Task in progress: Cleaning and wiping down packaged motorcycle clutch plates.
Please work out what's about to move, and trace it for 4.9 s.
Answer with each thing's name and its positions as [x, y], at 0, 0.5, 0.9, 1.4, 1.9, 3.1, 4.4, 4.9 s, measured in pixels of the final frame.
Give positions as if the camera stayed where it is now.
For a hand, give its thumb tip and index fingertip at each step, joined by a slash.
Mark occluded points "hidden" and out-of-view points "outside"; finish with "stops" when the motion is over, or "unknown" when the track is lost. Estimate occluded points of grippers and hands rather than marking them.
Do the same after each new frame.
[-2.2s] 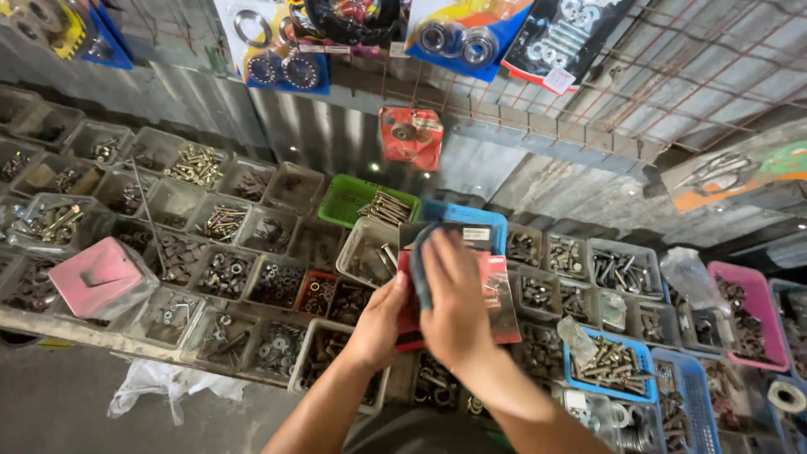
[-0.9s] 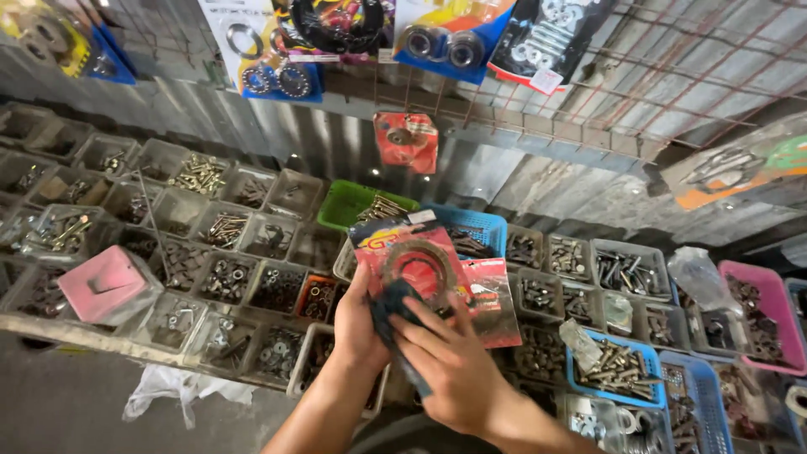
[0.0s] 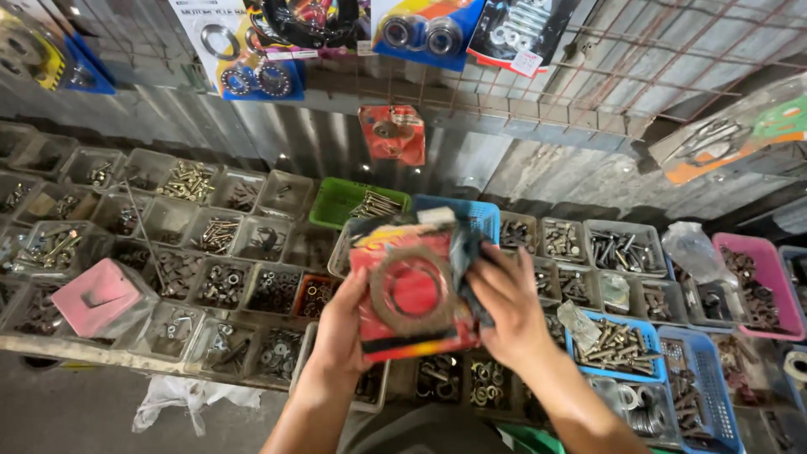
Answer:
red clutch plate pack with yellow flame logo: [411, 285] [437, 332] [454, 311] [456, 297] [413, 279] [395, 259] [400, 314] [351, 283]
dark blue wiping cloth: [469, 267] [432, 258] [453, 252] [477, 259] [426, 242] [414, 268] [435, 266] [414, 329]
left hand: [362, 271]/[386, 254] [418, 308]/[439, 294] [446, 298]/[463, 276] [438, 292]/[449, 274] [402, 275]/[412, 245] [363, 258]/[393, 240] [392, 325]/[395, 298] [336, 301]/[346, 283]
right hand: [465, 297]/[461, 274] [441, 299]/[422, 265] [460, 300]/[449, 254] [488, 300]/[464, 272] [429, 307]/[408, 275] [424, 319]/[401, 274] [435, 288]/[424, 250] [420, 365]/[396, 331]

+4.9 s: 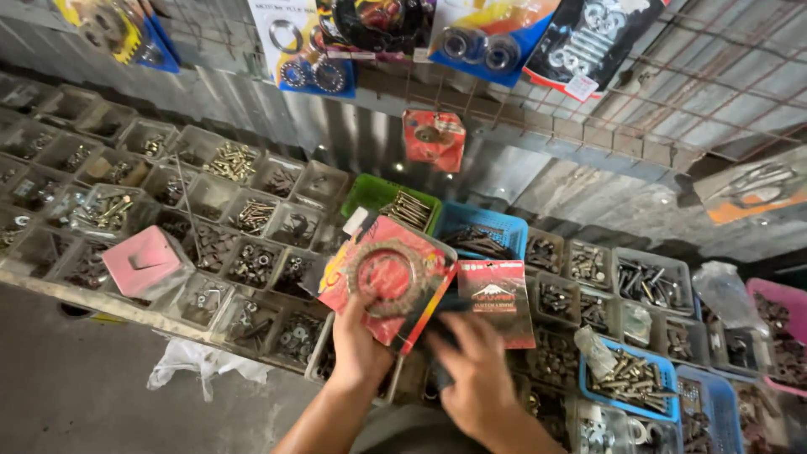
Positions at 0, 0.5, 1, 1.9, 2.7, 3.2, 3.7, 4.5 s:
red clutch plate pack with yellow flame logo: [387, 281] [395, 274] [394, 268] [442, 277] [442, 288] [441, 287] [438, 293] [421, 280]
dark blue wiping cloth: [444, 334] [462, 288] [454, 271] [451, 289] [426, 272] [430, 270] [468, 283] [440, 300]
left hand: [371, 296]/[382, 280] [381, 282]/[395, 260] [396, 284]/[412, 267] [445, 337]/[456, 305] [443, 351]/[459, 309] [447, 352]/[459, 315] [440, 348]/[451, 307] [411, 309]/[426, 296]
right hand: [445, 370]/[426, 334] [463, 325]/[464, 278] [443, 316]/[447, 277] [435, 356]/[427, 310] [418, 328]/[407, 288] [413, 339]/[410, 291] [469, 277]/[467, 249] [429, 332]/[434, 295]

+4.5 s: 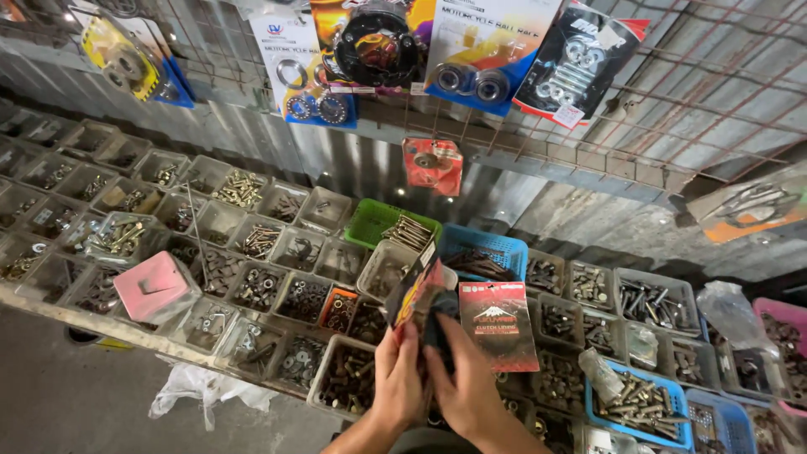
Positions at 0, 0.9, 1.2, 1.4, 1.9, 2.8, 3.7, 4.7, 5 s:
red clutch plate pack with yellow flame logo: [421, 303] [411, 290] [410, 293] [423, 297] [430, 302] [429, 295] [433, 289] [431, 249] [439, 240]
dark blue wiping cloth: [440, 322] [436, 299] [431, 314] [443, 310] [448, 323] [450, 306] [447, 308] [446, 207] [434, 268]
left hand: [411, 331]/[427, 318] [394, 312]/[413, 297] [386, 311]/[405, 300] [401, 312]/[420, 302] [409, 312]/[428, 303] [410, 308]/[426, 304] [412, 303]/[428, 296] [436, 256]/[452, 241] [375, 242]/[410, 226]
right hand: [429, 354]/[434, 317] [432, 361]/[420, 319] [440, 365]/[429, 336] [442, 354]/[437, 313] [447, 343]/[447, 302] [459, 327]/[453, 290] [453, 335]/[445, 300] [448, 252]/[438, 214] [442, 325]/[426, 299]

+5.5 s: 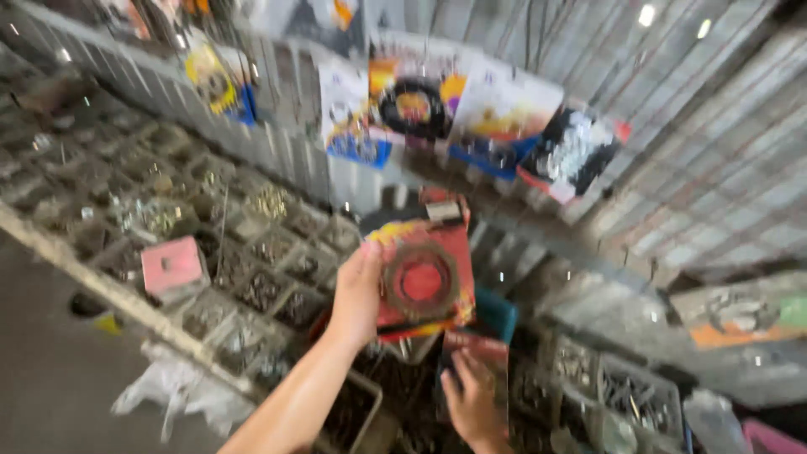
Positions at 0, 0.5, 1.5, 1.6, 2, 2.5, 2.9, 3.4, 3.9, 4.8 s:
red clutch plate pack with yellow flame logo: [420, 272] [475, 91] outside outside outside outside outside outside hidden hidden
dark blue wiping cloth: [451, 376] hidden hidden hidden hidden hidden hidden hidden [474, 343] [482, 398]
red and black Fukuyama clutch lining pack: [479, 372] [479, 372] [479, 372] [479, 372] [479, 372] [479, 372] [479, 372] [479, 372] [479, 372] [478, 389]
left hand: [374, 248]/[396, 247] [480, 95]/[455, 48] outside outside outside outside outside outside [467, 190]/[460, 161] [457, 389]/[456, 394]
right hand: [445, 376]/[454, 356] [491, 128]/[538, 97] outside outside outside outside outside outside [523, 207]/[548, 174] [469, 415]/[480, 397]

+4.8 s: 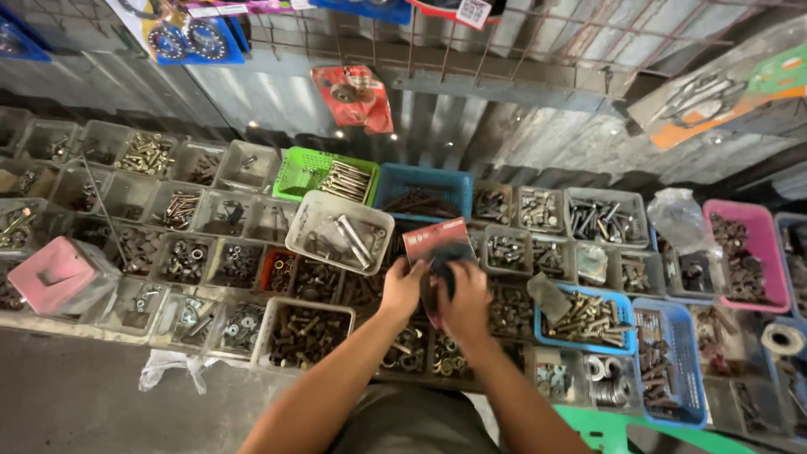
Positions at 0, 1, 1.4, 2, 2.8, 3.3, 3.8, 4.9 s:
dark blue wiping cloth: [446, 265] [500, 216] [370, 249] [338, 234] [386, 105] [302, 111] [216, 118] [334, 123]
red and black Fukuyama clutch lining pack: [440, 259] [416, 248] [408, 246] [395, 240] [358, 137] [347, 128] [260, 74] [284, 165]
left hand: [423, 261]/[424, 264] [367, 226]/[381, 215] [352, 233]/[390, 226] [347, 225]/[373, 215] [302, 118]/[346, 103] [277, 143]/[327, 131] [215, 106]/[259, 79] [263, 120]/[314, 116]
right hand: [439, 282]/[446, 263] [504, 226]/[510, 200] [380, 278]/[381, 232] [344, 269]/[338, 230] [382, 124]/[390, 58] [312, 175]/[285, 128] [291, 153]/[244, 100] [374, 98]/[390, 53]

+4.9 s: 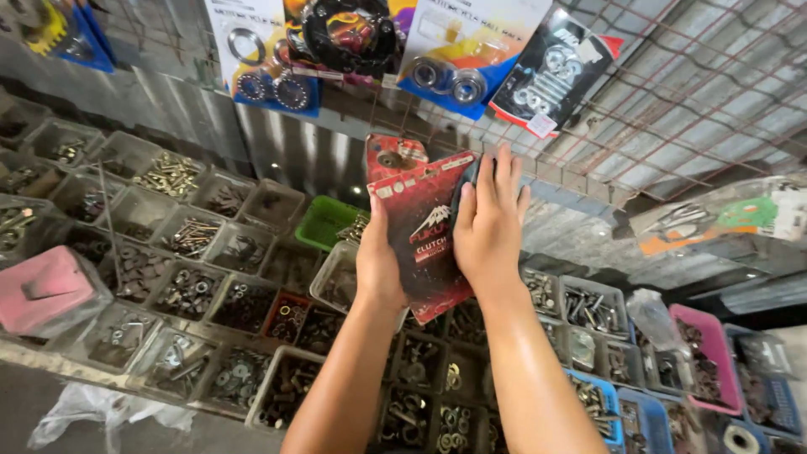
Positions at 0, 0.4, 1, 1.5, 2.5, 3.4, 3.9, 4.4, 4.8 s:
dark blue wiping cloth: [464, 208] [458, 202] [412, 214] [408, 235] [483, 245] [495, 258] [502, 265] [502, 278] [523, 300]
red and black Fukuyama clutch lining pack: [426, 235] [424, 223] [442, 220] [453, 232] [500, 271] [476, 271] [449, 247] [434, 242] [456, 261]
left hand: [372, 189]/[407, 191] [362, 188]/[391, 191] [366, 186]/[398, 184] [381, 190]/[414, 188] [445, 206]/[474, 215] [450, 230]/[456, 219] [386, 218]/[424, 208] [362, 216]/[403, 210] [435, 256]/[400, 239]
right hand: [464, 188]/[483, 157] [422, 227]/[417, 193] [392, 236]/[390, 194] [398, 209]/[399, 172] [492, 219]/[511, 193] [499, 230]/[504, 195] [493, 260]/[501, 225] [487, 282]/[505, 245] [497, 304]/[519, 272]

